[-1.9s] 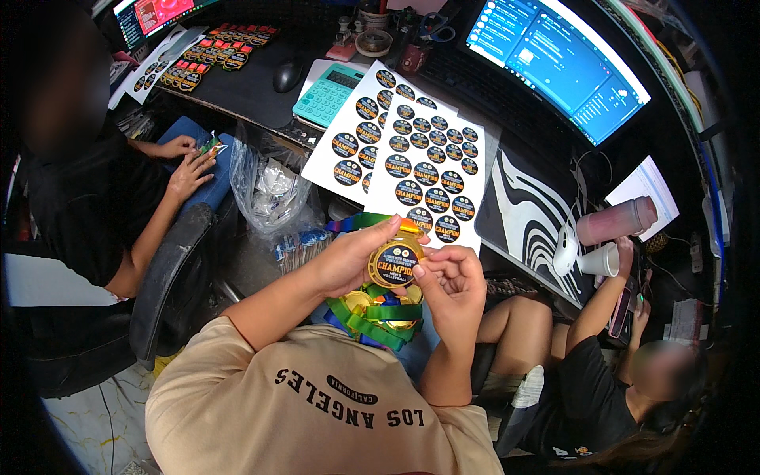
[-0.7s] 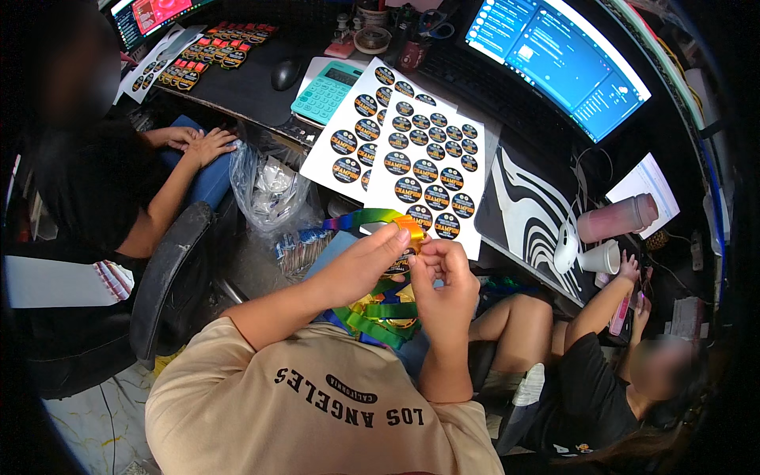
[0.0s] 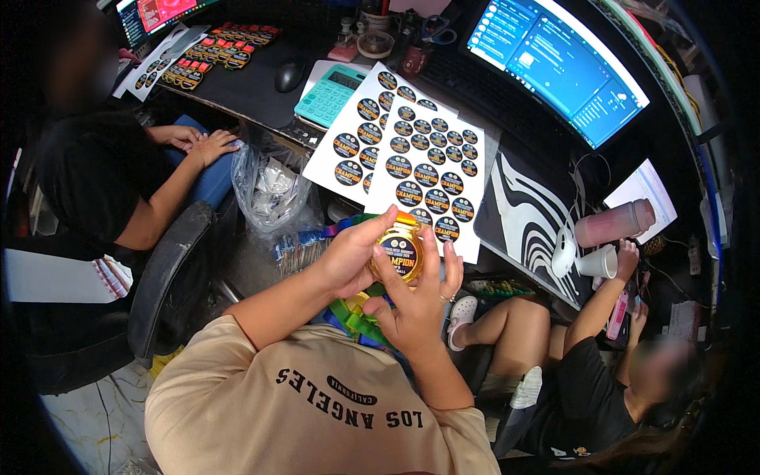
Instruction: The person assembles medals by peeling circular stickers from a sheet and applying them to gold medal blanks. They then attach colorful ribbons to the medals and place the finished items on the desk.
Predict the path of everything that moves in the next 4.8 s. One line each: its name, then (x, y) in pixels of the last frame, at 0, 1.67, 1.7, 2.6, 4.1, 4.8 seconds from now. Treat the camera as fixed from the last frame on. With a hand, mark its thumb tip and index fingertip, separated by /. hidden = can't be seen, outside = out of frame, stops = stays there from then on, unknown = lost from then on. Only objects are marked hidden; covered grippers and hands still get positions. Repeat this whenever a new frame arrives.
gold medal with rainbow ribbon: (398, 256) (372, 312) (386, 316) (489, 415) (382, 374) (410, 345)
left hand: (386, 202)/(423, 223) (373, 322)/(388, 318) (367, 328)/(383, 323) (469, 407)/(468, 413) (527, 360)/(578, 346) (527, 222)/(524, 183)
right hand: (364, 296)/(377, 255) (421, 289)/(388, 271) (428, 291)/(397, 277) (688, 385)/(680, 383) (422, 304)/(418, 297) (407, 310)/(421, 295)

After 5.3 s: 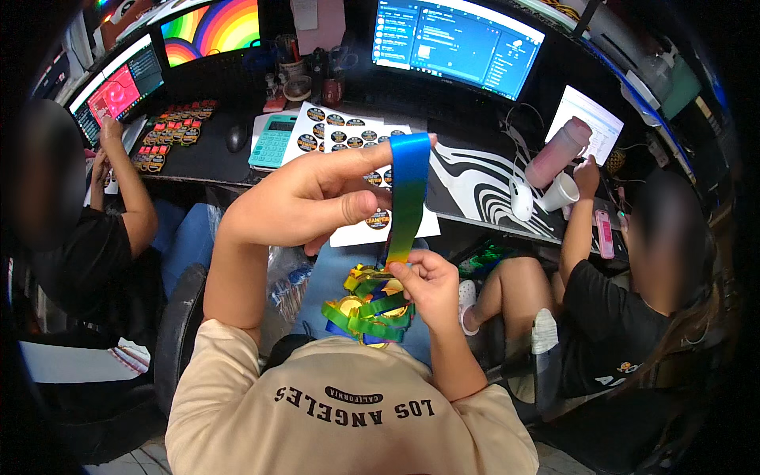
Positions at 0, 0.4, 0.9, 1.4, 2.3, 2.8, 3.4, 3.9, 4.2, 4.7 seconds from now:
gold medal with rainbow ribbon: (380, 274) (405, 282) (401, 291) (394, 261) (395, 249) (396, 250) (389, 254) (445, 238) (463, 223) (412, 154)
white sheet of round stickers: (375, 184) (375, 184) (375, 184) (375, 184) (375, 184) (375, 184) (375, 184) (369, 170) (367, 171) (330, 159)
white sheet of round stickers: (313, 133) (313, 133) (313, 133) (313, 133) (313, 133) (313, 133) (313, 133) (313, 133) (313, 133) (369, 118)
left hand: (385, 203)/(413, 145) (388, 246)/(423, 250) (390, 278)/(415, 260) (405, 262)/(415, 238) (385, 270)/(403, 241) (370, 227)/(382, 217) (390, 232)/(399, 238) (386, 252)/(402, 208) (364, 228)/(386, 214) (336, 224)/(343, 182)
right hand: (391, 268)/(393, 262) (411, 248)/(405, 237) (429, 254)/(442, 256) (428, 249)/(433, 219) (407, 244)/(419, 216) (407, 246)/(417, 218) (398, 252)/(407, 226) (452, 239)/(468, 227) (470, 223)/(484, 213) (418, 154)/(427, 145)

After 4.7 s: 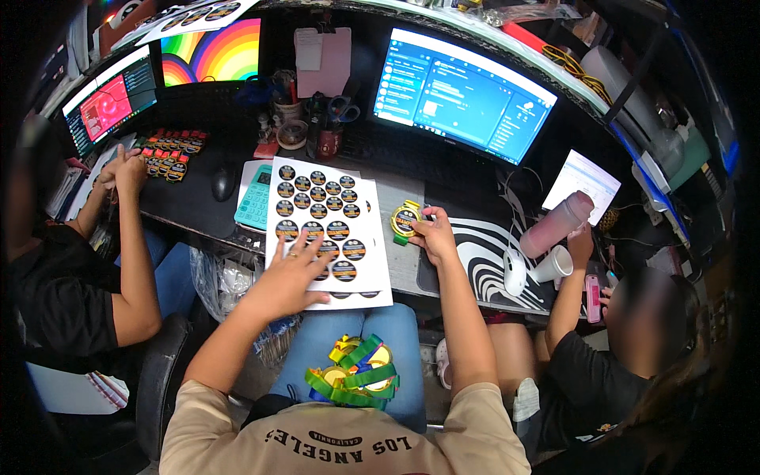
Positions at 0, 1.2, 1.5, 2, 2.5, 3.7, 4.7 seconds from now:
gold medal with rainbow ribbon: (406, 221) (398, 195) (397, 192) (396, 193) (397, 195) (381, 194) (381, 192)
white sheet of round stickers: (321, 226) (322, 218) (322, 218) (322, 218) (322, 218) (278, 212) (291, 214)
white sheet of round stickers: (375, 243) (377, 217) (377, 217) (377, 217) (377, 217) (305, 280) (279, 282)
left hand: (324, 297)/(333, 254) (419, 238)/(404, 214) (419, 232)/(402, 209) (420, 236)/(401, 213) (419, 238)/(401, 215) (352, 245)/(348, 213) (399, 233)/(388, 214)
right hand: (412, 221)/(422, 211) (403, 196)/(407, 190) (401, 193)/(406, 185) (403, 193)/(404, 187) (406, 194)/(407, 188) (392, 194)/(394, 190) (389, 194)/(392, 190)

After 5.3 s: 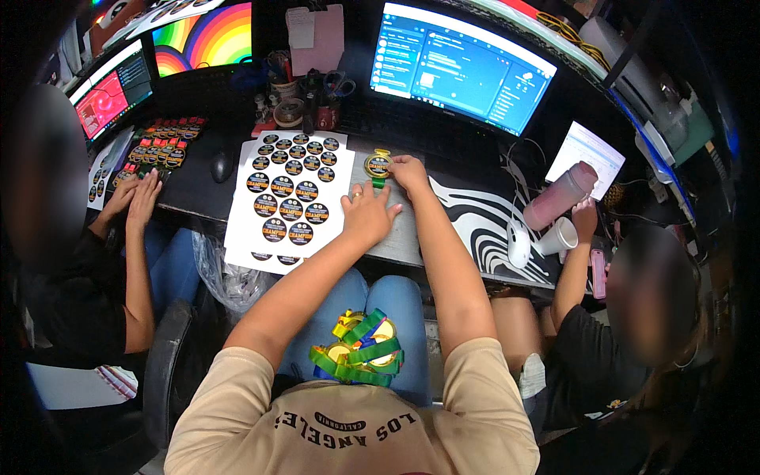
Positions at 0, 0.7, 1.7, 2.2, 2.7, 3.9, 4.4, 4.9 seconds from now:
white sheet of round stickers: (291, 190) (291, 190) (276, 189) (277, 208) (276, 205) hidden (279, 199) (279, 200)
white sheet of round stickers: (279, 259) (279, 259) (248, 252) (245, 271) stops
left hand: (397, 208)/(386, 187) (398, 207)/(380, 184) (358, 226)/(345, 195) (383, 207)/(369, 179) (369, 202)/(353, 178) unknown

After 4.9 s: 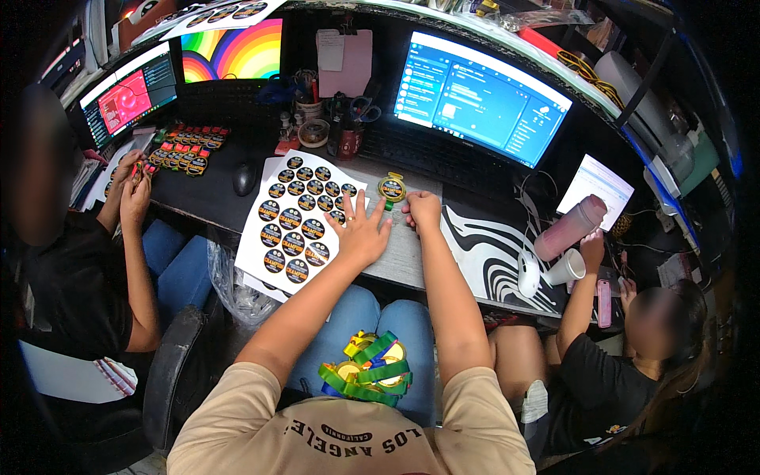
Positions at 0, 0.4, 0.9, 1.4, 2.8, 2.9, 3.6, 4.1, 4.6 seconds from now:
white sheet of round stickers: (299, 218) (299, 219) (300, 215) (308, 203) (297, 207) (297, 207) (297, 207) (297, 207) (296, 201)
white sheet of round stickers: (261, 286) (261, 286) (337, 266) (312, 269) (332, 249) stops
gold medal with rainbow ribbon: hidden hidden hidden hidden (377, 359) (378, 358) (383, 390) (305, 330) (261, 278)
round black champion sticker: hidden hidden (275, 259) (299, 240) (287, 243) (287, 243) (287, 243) (287, 243) (288, 237)
left hand: (388, 223)/(380, 201) (389, 225)/(382, 204) (354, 208)/(355, 197) (270, 212)/(270, 196) (337, 326)/(340, 333) (332, 324)/(340, 338) (167, 349)/(216, 302) (305, 320)/(318, 299) (274, 272)/(263, 263)
right hand: (408, 194)/(406, 197) (403, 193)/(404, 201) (347, 287)/(358, 292) (329, 262)/(326, 252) (380, 353)/(381, 349) (385, 353)/(387, 349) (412, 367)/(412, 367) (317, 303)/(319, 300) (325, 225)/(336, 235)

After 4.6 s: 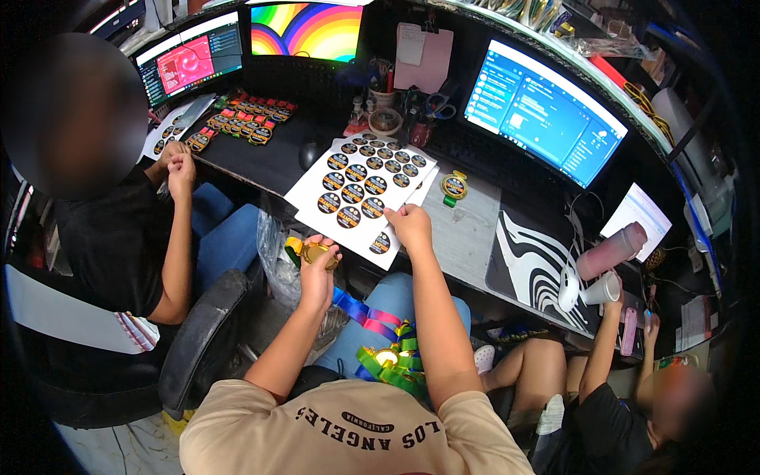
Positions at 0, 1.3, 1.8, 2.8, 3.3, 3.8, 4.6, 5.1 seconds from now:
white sheet of round stickers: (362, 183) (366, 199) (370, 198) (370, 199) (370, 199) (369, 200) (367, 196) (377, 203)
gold medal with rainbow ribbon: (316, 253) (338, 264) (338, 267) (336, 264) (340, 267) (340, 267) (340, 264) (297, 274)
round black champion sticker: (348, 217) (357, 240) (362, 240) (360, 239) (361, 241) (361, 241) (358, 247) (397, 236)
left hand: (331, 249)/(320, 239) (355, 252)/(350, 233) (358, 253)/(353, 232) (356, 254)/(352, 234) (358, 256)/(353, 237) (358, 256)/(353, 237) (329, 236)/(342, 225) (322, 256)/(291, 247)
right hand: (387, 212)/(396, 222) (368, 237)/(373, 226) (371, 236)/(377, 227) (368, 232)/(369, 224) (367, 233)/(370, 227) (367, 233)/(372, 228) (369, 247)/(370, 244) (409, 232)/(412, 228)

